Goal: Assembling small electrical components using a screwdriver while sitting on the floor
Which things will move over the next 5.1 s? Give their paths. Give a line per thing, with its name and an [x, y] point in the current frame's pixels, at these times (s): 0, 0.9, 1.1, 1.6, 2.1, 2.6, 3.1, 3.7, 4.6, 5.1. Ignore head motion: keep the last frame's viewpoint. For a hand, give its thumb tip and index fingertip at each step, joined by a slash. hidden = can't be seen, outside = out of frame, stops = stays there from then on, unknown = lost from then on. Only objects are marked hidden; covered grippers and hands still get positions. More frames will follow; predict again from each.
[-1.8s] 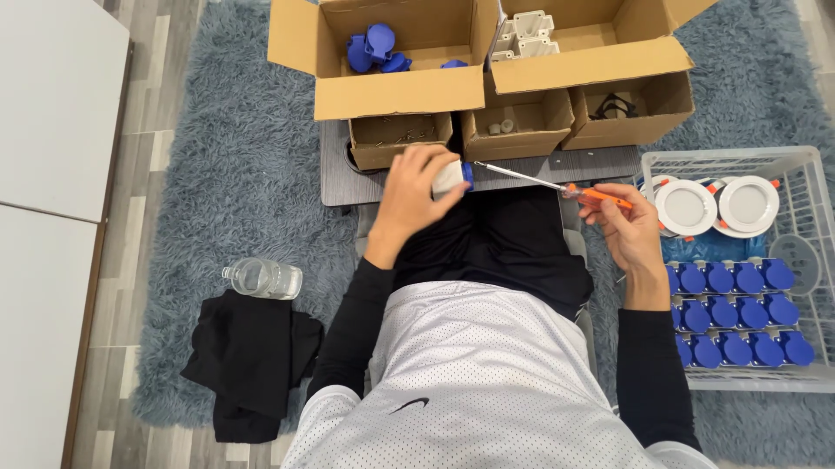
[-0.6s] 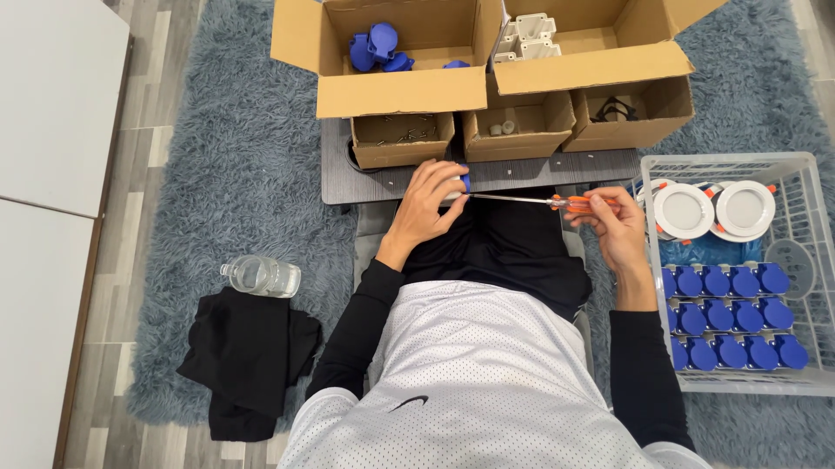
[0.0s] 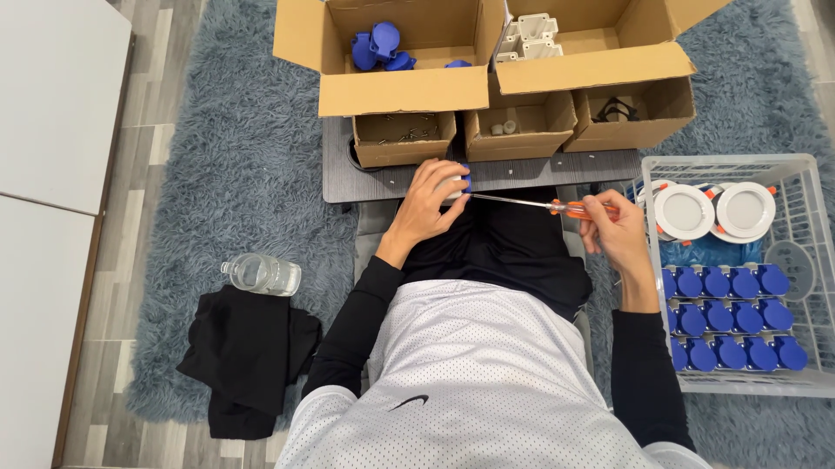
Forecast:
right hand: [592, 197]/[586, 207] [578, 206]/[581, 196] [574, 202]/[574, 193] [573, 214]/[582, 195] [571, 209]/[576, 193] [574, 209]/[577, 195] [568, 217]/[579, 191] [574, 206]/[572, 194] [574, 212]/[582, 192] [580, 204]/[576, 198]

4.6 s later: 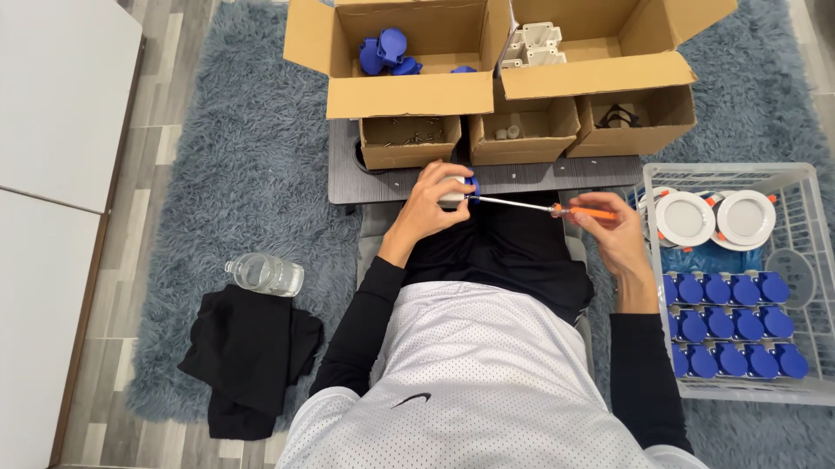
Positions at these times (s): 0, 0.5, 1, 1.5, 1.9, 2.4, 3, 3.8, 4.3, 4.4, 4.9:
right hand: [575, 213]/[583, 193] [580, 205]/[577, 199] [584, 204]/[580, 200] [586, 204]/[582, 200] [591, 198]/[586, 196] [588, 198]/[584, 196] [588, 191]/[576, 209] [584, 195]/[576, 208] [567, 210]/[570, 192] [582, 196]/[572, 198] [590, 204]/[583, 201]

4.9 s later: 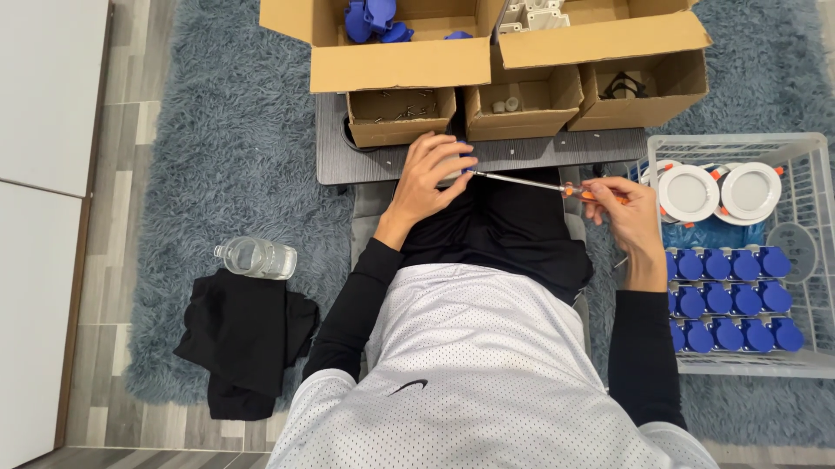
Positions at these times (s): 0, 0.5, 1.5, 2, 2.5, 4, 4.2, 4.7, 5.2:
orange-handled screwdriver: [551, 186] [539, 203] [485, 232] [480, 237] [480, 239] [520, 224] [520, 223] [521, 225] [504, 238]
blue flip-lid socket: [467, 167] [467, 161] [463, 160] [447, 158] [444, 163] [432, 193] [430, 193] [429, 199] [422, 200]
left hand: [472, 173]/[477, 161] [428, 127]/[427, 128] [461, 188]/[471, 162] [451, 184]/[458, 150] [445, 186]/[447, 154] [446, 183]/[450, 177] [447, 181]/[445, 182] [447, 184]/[442, 193] [445, 180]/[435, 198]
right hand: [596, 183]/[589, 180] [582, 194]/[573, 192] [517, 245]/[514, 225] [523, 253]/[507, 234] [511, 254]/[503, 236] [539, 241]/[541, 226] [538, 239]/[541, 226] [538, 240]/[543, 226] [519, 253]/[515, 237]

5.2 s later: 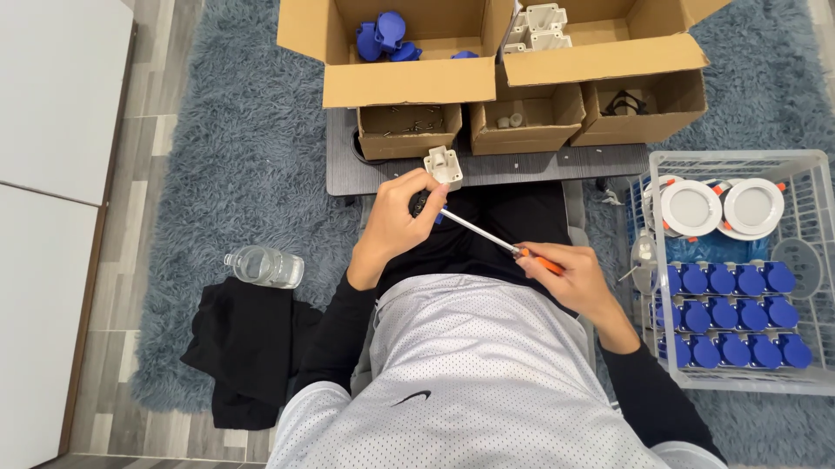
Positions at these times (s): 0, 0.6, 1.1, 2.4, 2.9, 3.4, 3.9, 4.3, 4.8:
orange-handled screwdriver: [506, 245] [501, 250] [498, 245] [487, 249] [485, 247] [480, 254] [482, 252] [478, 231] [480, 235]
blue flip-lid socket: [425, 206] [425, 207] [416, 202] [415, 205] [414, 203] [414, 202] [410, 204] [384, 197] [423, 208]
left hand: [448, 187]/[438, 204] [447, 188]/[439, 207] [439, 183]/[434, 201] [435, 185]/[428, 207] [431, 185]/[423, 210] [431, 184]/[424, 211] [429, 184]/[423, 208] [417, 208]/[398, 179] [436, 205]/[440, 190]
right hand: [521, 260]/[517, 244] [523, 262]/[510, 258] [517, 262]/[511, 248] [502, 270]/[500, 254] [502, 266]/[503, 250] [493, 273]/[485, 268] [496, 265]/[486, 264] [504, 249]/[498, 236] [500, 242]/[500, 229]

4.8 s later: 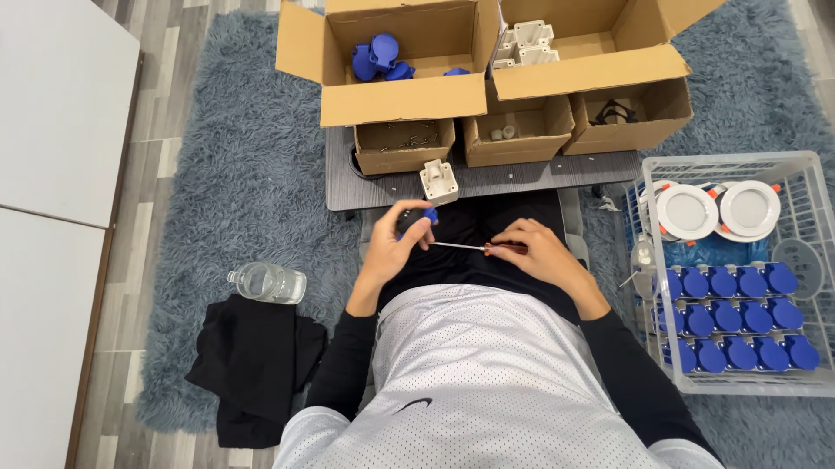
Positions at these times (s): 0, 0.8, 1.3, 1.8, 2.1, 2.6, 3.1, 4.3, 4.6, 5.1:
blue flip-lid socket: [417, 221] [467, 243] [467, 260] [467, 264] [462, 253] [465, 244] [464, 242] [473, 243] [470, 249] [466, 244]
left hand: [430, 219]/[433, 204] [460, 224]/[486, 225] [448, 224]/[478, 245] [450, 232]/[472, 269] [452, 219]/[477, 241] [459, 229]/[476, 223] [482, 258]/[477, 225] [476, 261]/[470, 220] [464, 244]/[471, 224] [474, 262]/[464, 224]
right hand: [495, 254]/[494, 242] [458, 259]/[469, 216] [471, 286]/[472, 242] [509, 260]/[484, 256] [452, 271]/[464, 231] [457, 264]/[475, 223] [477, 253]/[481, 219] [481, 251]/[481, 223] [478, 259]/[470, 241] [481, 261]/[482, 223]

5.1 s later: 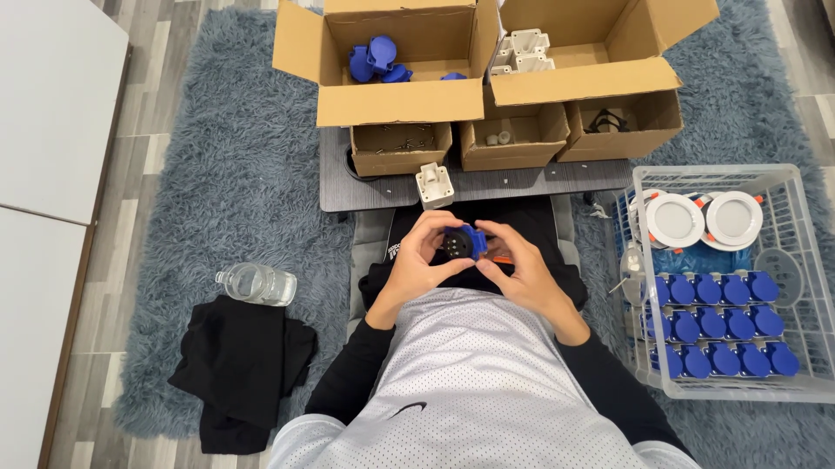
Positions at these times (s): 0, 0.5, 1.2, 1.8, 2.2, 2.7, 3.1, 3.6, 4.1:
blue flip-lid socket: [463, 244] [463, 243] [461, 246] [454, 242] [447, 240] [446, 241] [432, 200] [385, 60] hidden
left hand: [471, 262]/[462, 223] [453, 237]/[462, 218] [472, 263]/[465, 226] [470, 260]/[460, 225] [466, 256]/[452, 223] [465, 257]/[453, 231] [453, 213]/[450, 184] [393, 72]/[390, 58] [421, 191]/[397, 161]
right hand: [478, 261]/[479, 223] [479, 254]/[476, 232] [478, 255]/[478, 225] [476, 256]/[475, 231] [476, 256]/[472, 232] [476, 256]/[471, 232] [487, 250]/[482, 231] [503, 236]/[500, 219] [499, 190]/[500, 172]

